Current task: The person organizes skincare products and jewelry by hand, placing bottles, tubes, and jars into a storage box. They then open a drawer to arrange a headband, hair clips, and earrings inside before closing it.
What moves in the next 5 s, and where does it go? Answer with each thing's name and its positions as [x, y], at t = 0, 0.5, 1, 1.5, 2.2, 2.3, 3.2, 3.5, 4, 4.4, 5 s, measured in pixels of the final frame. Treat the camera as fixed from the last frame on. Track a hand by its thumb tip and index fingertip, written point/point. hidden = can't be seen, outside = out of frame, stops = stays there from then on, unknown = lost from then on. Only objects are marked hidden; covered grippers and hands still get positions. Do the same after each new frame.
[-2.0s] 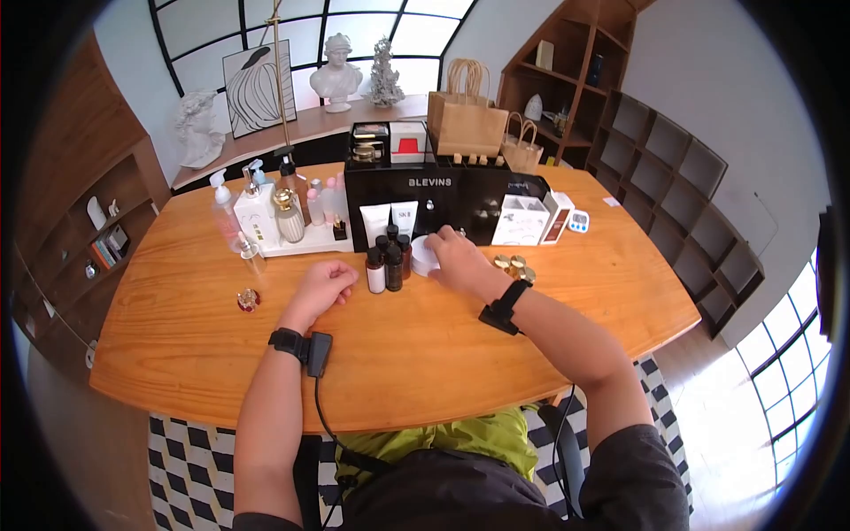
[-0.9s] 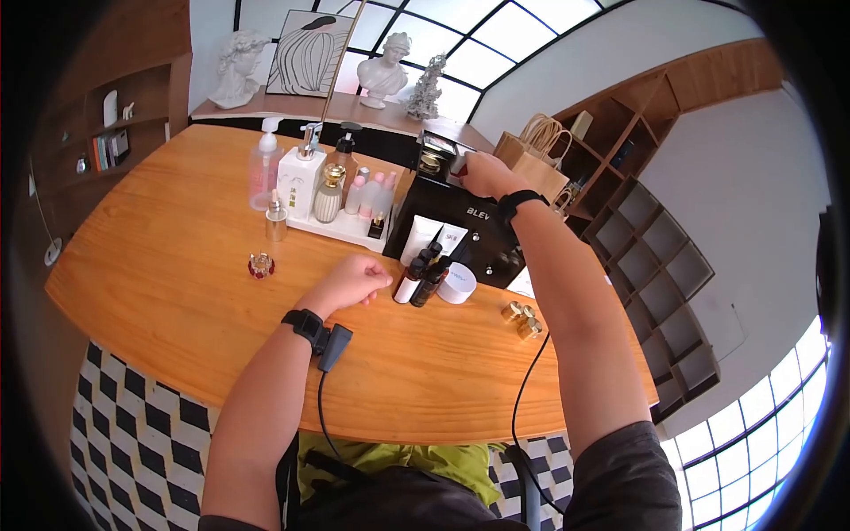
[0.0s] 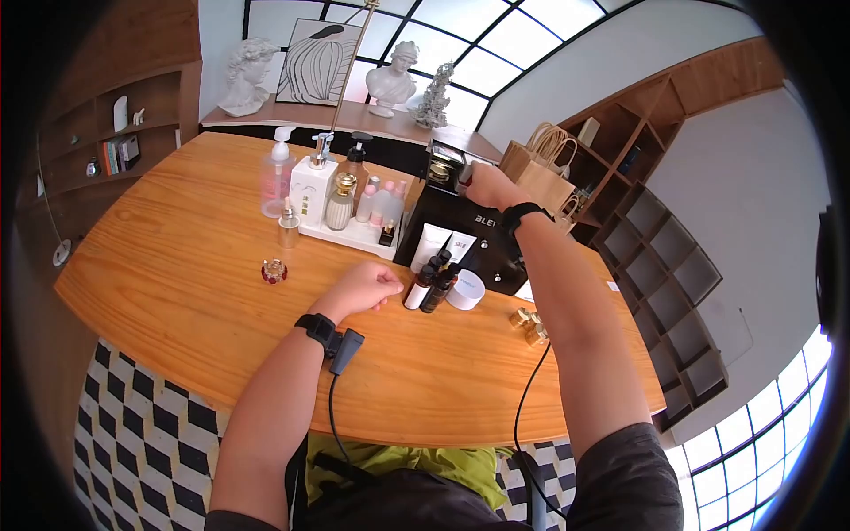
white box with red label: [466, 177] [466, 172] [472, 174] [473, 174] [473, 171] [473, 170] [489, 160] [512, 229] [513, 298] [506, 299] [464, 240]
right hand: [462, 191]/[474, 182] [469, 177]/[478, 167] [479, 165]/[478, 166] [469, 157]/[477, 151] [475, 173]/[474, 157] [478, 180]/[476, 158] [503, 175]/[504, 141] [519, 247]/[525, 191] [526, 314]/[518, 270] [518, 312]/[514, 274] [476, 258]/[472, 208]

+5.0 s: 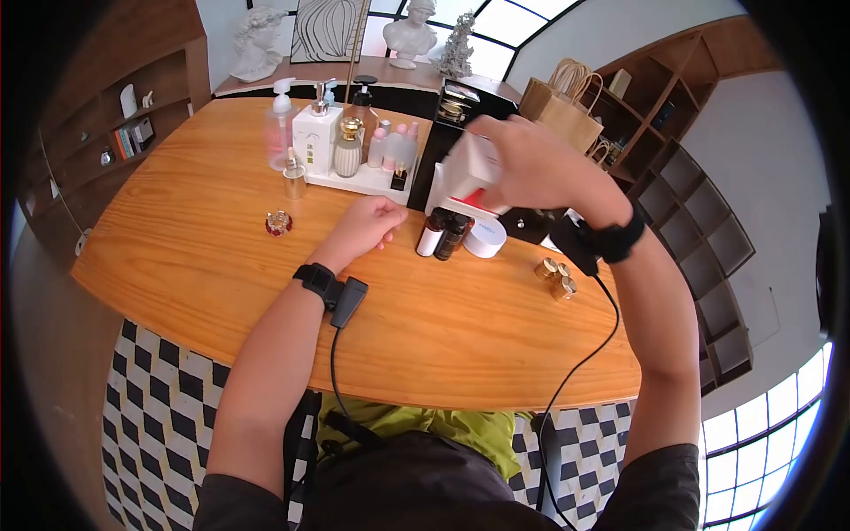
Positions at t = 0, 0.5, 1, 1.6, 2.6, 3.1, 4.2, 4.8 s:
white box with red label: [473, 175] [385, 206] [388, 219] [395, 214] [402, 208] stops
left hand: [404, 216]/[402, 222] [342, 168]/[350, 180] [372, 172]/[376, 178] [400, 203]/[379, 175] [396, 228]/[388, 191] [398, 225]/[387, 192] [395, 222]/[391, 202] [395, 220]/[390, 201]
right hand: [487, 196]/[482, 140] [396, 213]/[392, 173] [396, 225]/[391, 178] [532, 236]/[517, 236] [506, 266]/[495, 266] stops

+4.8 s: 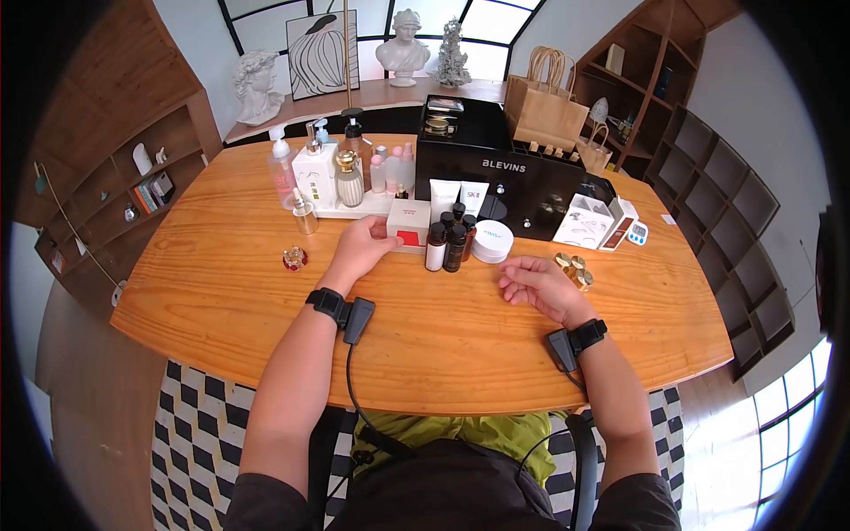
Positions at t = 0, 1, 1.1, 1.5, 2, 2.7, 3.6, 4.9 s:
dark jar with gold lid: [437, 123] [437, 123] [437, 123] [437, 123] [437, 123] [437, 123] hidden [458, 109]

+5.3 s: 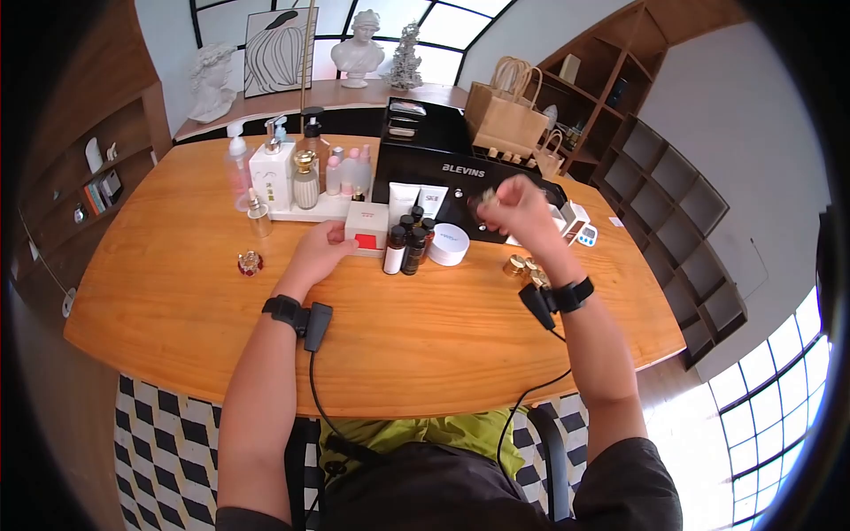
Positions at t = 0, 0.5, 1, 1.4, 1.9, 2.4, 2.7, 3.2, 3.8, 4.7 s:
dark jar with gold lid: [483, 204] [460, 224] [451, 225] stops
right hand: [479, 205]/[499, 200] [457, 229]/[471, 218] [458, 237]/[469, 221] [455, 236]/[465, 220] [471, 269]/[469, 270] [474, 268]/[469, 270] [471, 267]/[468, 269] [430, 99]/[435, 108] [389, 122]/[406, 105] [399, 121]/[415, 113]

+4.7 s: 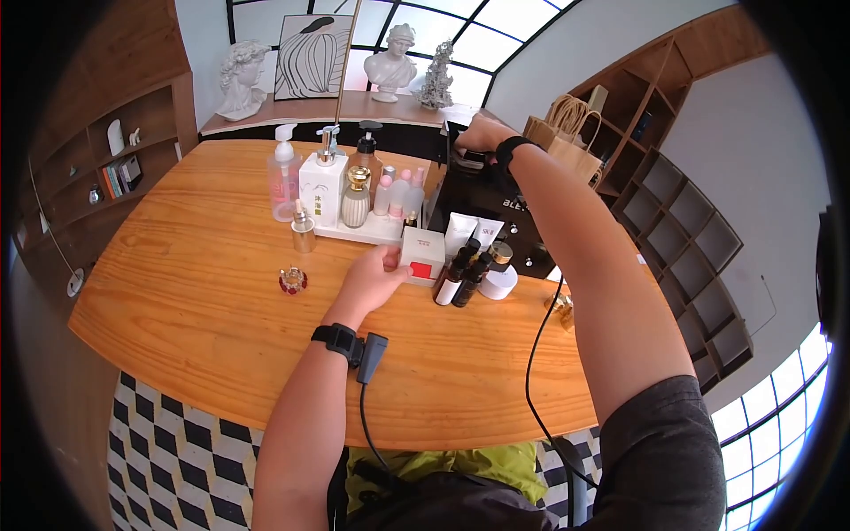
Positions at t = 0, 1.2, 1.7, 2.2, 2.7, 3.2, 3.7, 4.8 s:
black compact with gold pattern: [456, 129] [464, 140] [518, 116] [549, 274] [534, 270] [531, 273] [537, 273] [568, 279]
square clear powder jar: hidden [479, 166] [512, 149] [539, 296] [526, 290] [524, 292] [529, 292] [535, 283]
left hand: [409, 270]/[401, 253] [408, 271]/[401, 253] [409, 271]/[403, 256] [408, 272]/[403, 254] [412, 271]/[405, 252] [411, 271]/[406, 253] [412, 271]/[406, 252] [511, 290]/[513, 268]
right hand: [458, 148]/[472, 141] [461, 166]/[478, 160] [518, 148]/[543, 110] [544, 291]/[565, 259] [530, 287]/[553, 266] [524, 292]/[551, 262] [526, 292]/[550, 269] [569, 280]/[574, 280]

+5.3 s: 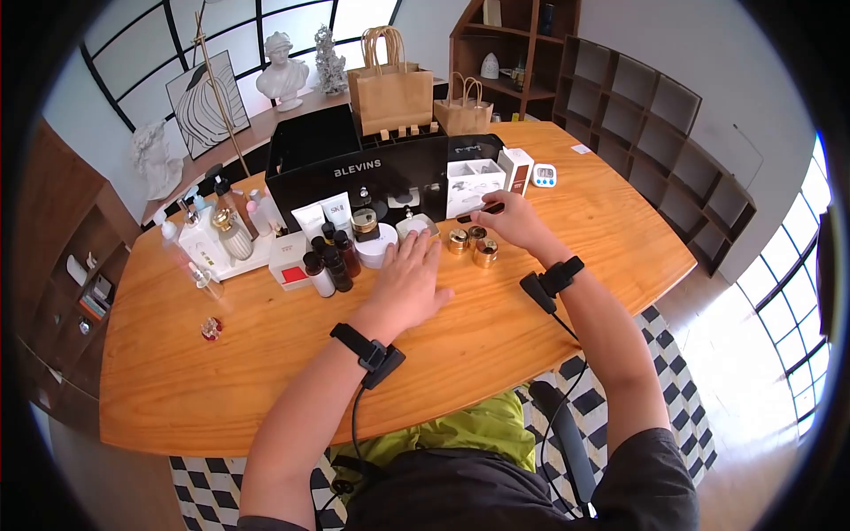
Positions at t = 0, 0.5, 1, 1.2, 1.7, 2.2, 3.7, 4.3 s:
black compact with gold pattern: [481, 211] [476, 198] [407, 294] [400, 306] [387, 314] [364, 332] [303, 342] [303, 342]
small gold jar: [457, 240] [457, 240] [457, 240] [457, 240] [458, 241] [443, 266] [354, 284] [354, 284]
small gold jar: [485, 251] [485, 251] [485, 251] [485, 251] hidden hidden [397, 296] [398, 270]
left hand: [446, 291]/[433, 240] [440, 289]/[428, 239] [418, 317]/[404, 266] [415, 335]/[397, 281] [398, 345]/[383, 295] [372, 364]/[360, 313] [289, 323]/[289, 313] [291, 324]/[289, 312]
right hand: [474, 217]/[487, 204] [473, 210]/[484, 191] [412, 319]/[408, 278] [422, 303]/[420, 263] [460, 259]/[461, 230] [446, 278]/[447, 261] [375, 287]/[383, 269] [400, 282]/[405, 259]

